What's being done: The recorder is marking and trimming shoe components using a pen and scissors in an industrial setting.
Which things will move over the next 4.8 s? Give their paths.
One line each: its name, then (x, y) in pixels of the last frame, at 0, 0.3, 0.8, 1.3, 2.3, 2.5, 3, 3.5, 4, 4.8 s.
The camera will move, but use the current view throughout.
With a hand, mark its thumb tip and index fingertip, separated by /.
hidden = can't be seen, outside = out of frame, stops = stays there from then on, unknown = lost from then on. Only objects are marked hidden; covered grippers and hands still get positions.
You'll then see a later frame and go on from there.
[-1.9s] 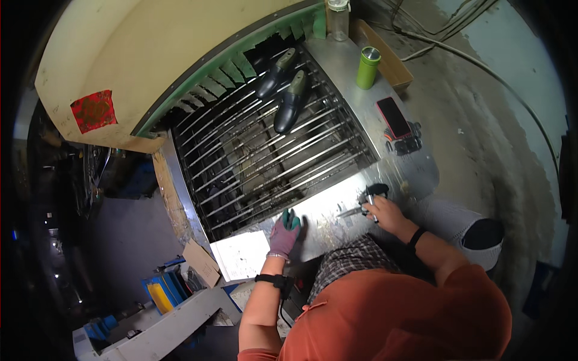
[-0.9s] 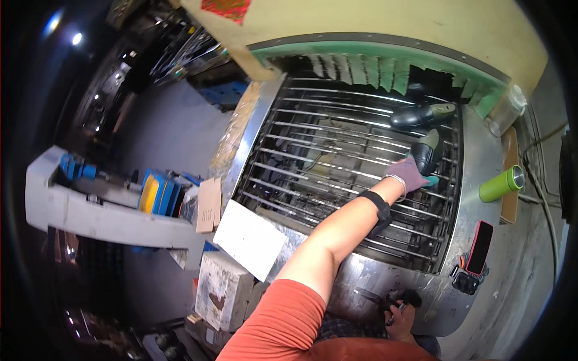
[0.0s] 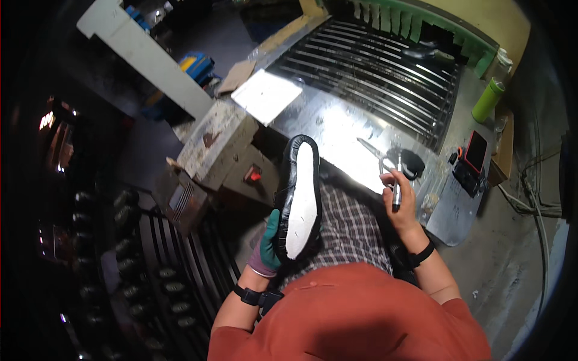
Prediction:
silver marker pen: (396, 191) (346, 246) (327, 245) (365, 220) (346, 237) (340, 237) (340, 241) (333, 245) (357, 209) (303, 238)
black-handled scissors: (381, 160) (381, 160) (381, 160) (381, 160) (323, 240) (317, 242) (320, 247) (315, 254) (345, 198) (290, 234)
black shoe on green last: (299, 197) (291, 231) (287, 240) (288, 239) (281, 243) (283, 243) (276, 246) (284, 245) (310, 244) (258, 269)
left hand: (272, 212)/(297, 204) (276, 236)/(302, 228) (276, 246)/(299, 239) (274, 247)/(299, 238) (270, 245)/(293, 237) (272, 244)/(297, 238) (280, 258)/(292, 239) (279, 248)/(295, 236) (284, 258)/(278, 228) (252, 266)/(259, 270)
right hand: (384, 189)/(392, 173) (335, 251)/(332, 241) (317, 249)/(315, 242) (353, 218)/(352, 205) (357, 242)/(334, 234) (350, 239)/(329, 236) (349, 250)/(330, 240) (344, 256)/(323, 247) (343, 207)/(340, 197) (291, 247)/(290, 228)

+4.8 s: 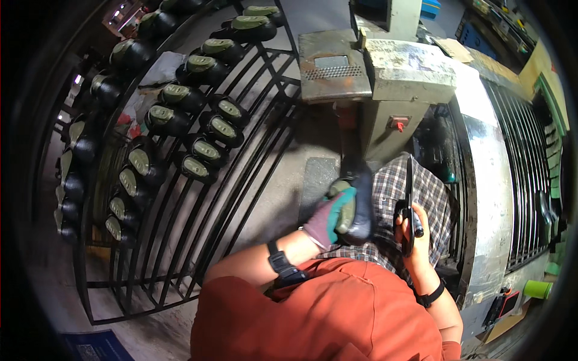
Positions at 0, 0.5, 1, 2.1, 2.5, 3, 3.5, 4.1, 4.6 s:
silver marker pen: (416, 223) (425, 232) (446, 257) (454, 305) (474, 294) (466, 301) (476, 293) (455, 266) (425, 248)
black-handled scissors: (408, 208) (419, 217) (447, 243) (471, 285) (491, 275) (484, 287) (491, 274) (474, 248) (423, 228)
black shoe on green last: (352, 203) (201, 191) (192, 192) stops
black shoe on green last: (545, 215) (545, 215) (545, 215) (542, 226) (545, 217) (542, 223) (540, 212) (446, 200) (408, 202)
left hand: (345, 193)/(348, 204) (194, 184)/(189, 189) (196, 170)/(187, 174) (528, 223)/(543, 207) (529, 208)/(533, 203) (529, 224)/(541, 205) (532, 220)/(518, 205) (418, 182)/(424, 207) (392, 187)/(407, 205)
right hand: (404, 220)/(410, 201) (410, 230)/(420, 214) (435, 253)/(447, 238) (458, 299)/(458, 296) (469, 289)/(479, 288) (458, 297)/(471, 296) (469, 288)/(482, 286) (444, 266)/(459, 251) (413, 247)/(414, 229)

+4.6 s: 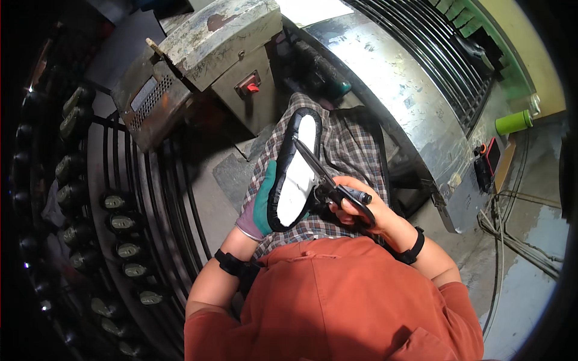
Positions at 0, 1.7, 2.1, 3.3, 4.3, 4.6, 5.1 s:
silver marker pen: (354, 193) (356, 198) (359, 174) (323, 168) (331, 191) (365, 165) (451, 175)
black-handled scissors: (331, 183) (329, 196) (350, 170) (305, 164) (321, 189) (341, 152) (442, 160)
black shoe on green last: (295, 170) (280, 176) (289, 174) (161, 269) (172, 311) hidden hidden
left hand: (274, 162)/(306, 162) (273, 173)/(302, 163) (278, 169)/(301, 171) (164, 274)/(159, 265) (176, 309)/(170, 310) (140, 243)/(132, 236) (409, 58)/(408, 29)
right hand: (340, 203)/(329, 183) (364, 206)/(342, 192) (348, 180)/(347, 159) (314, 182)/(305, 156) (320, 208)/(315, 183) (356, 176)/(357, 150) (443, 179)/(451, 167)

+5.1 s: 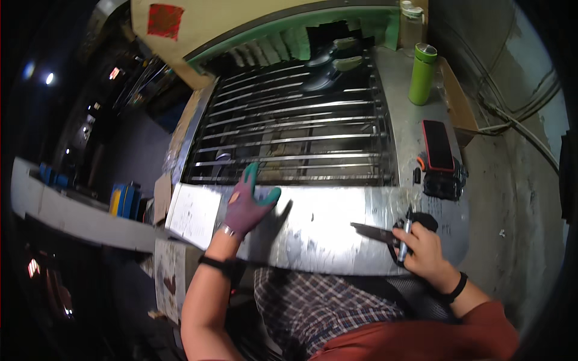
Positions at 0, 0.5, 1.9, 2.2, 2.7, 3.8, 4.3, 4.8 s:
silver marker pen: (405, 236) (410, 259) hidden (327, 333) (317, 345) (334, 327) (335, 330) (324, 333)
black-handled scissors: (385, 236) (411, 246) (325, 285) (304, 331) (300, 346) (318, 334) (321, 338) (316, 334)
black shoe on green last: (332, 75) (336, 73) (283, 352) (282, 348) (281, 347) (278, 350) stops
left hand: (277, 195)/(254, 165) (322, 100)/(310, 74) (271, 351)/(259, 344) (290, 358)/(299, 343) outside/(302, 345) outside/(301, 349) outside/(303, 347) outside/(304, 348)
right hand: (400, 248)/(397, 234) (403, 273)/(402, 254) (335, 300)/(320, 288) (320, 345)/(305, 324) (315, 355)/(302, 344) (347, 326)/(321, 331) (347, 330)/(325, 335) (327, 337)/(309, 335)

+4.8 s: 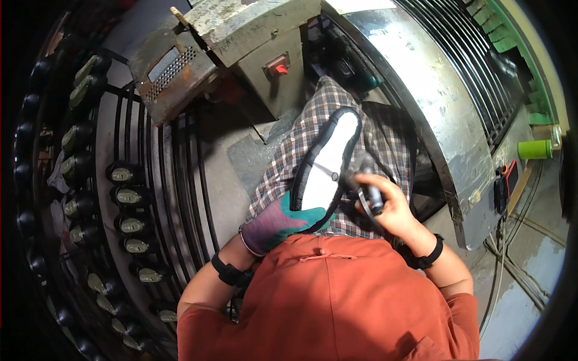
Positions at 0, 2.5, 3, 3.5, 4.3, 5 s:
silver marker pen: (373, 194) (363, 179) (407, 193) (471, 179) (471, 204) (462, 185)
black-handled scissors: (361, 188) (337, 167) (383, 180) (462, 156) (467, 192) (452, 168)
black shoe on green last: (504, 70) (504, 70) (504, 70) (504, 70) (505, 81) (423, 100)
left hand: (321, 218)/(330, 192) (288, 175)/(304, 150) (410, 186)/(420, 161) (465, 103)/(460, 100) (481, 80)/(484, 64) (385, 150)/(381, 145)
right hand: (363, 202)/(357, 181) (350, 192)/(349, 167) (389, 205)/(396, 172) (457, 184)/(472, 167) (456, 201)/(469, 190) (449, 190)/(460, 170)

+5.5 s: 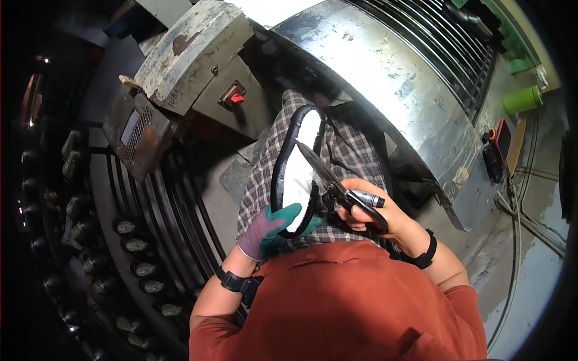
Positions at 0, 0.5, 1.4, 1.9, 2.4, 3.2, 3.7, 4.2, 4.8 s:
silver marker pen: (364, 198) (357, 201) (357, 189) (358, 199) (380, 158) (307, 174) (308, 164) (328, 164) (421, 143)
black-handled scissors: (336, 187) (330, 192) (325, 195) (325, 206) (366, 159) (283, 170) (290, 163) (310, 162) (401, 136)
black shoe on green last: (297, 171) (290, 173) (278, 183) (276, 186) (282, 180) (226, 231) (186, 314) (188, 328) hidden
left hand: (292, 215)/(306, 201) (299, 220)/(307, 201) (274, 219)/(300, 203) (273, 231)/(298, 204) (288, 241)/(297, 201) (231, 214)/(245, 201) (180, 312)/(176, 313) (178, 317)/(184, 327) (204, 153)/(199, 134)
right hand: (354, 212)/(338, 187) (345, 213)/(333, 190) (364, 204)/(341, 190) (365, 215)/(342, 200) (369, 163)/(364, 143) (288, 187)/(286, 162) (292, 176)/(289, 155) (317, 175)/(312, 157) (411, 159)/(414, 133)

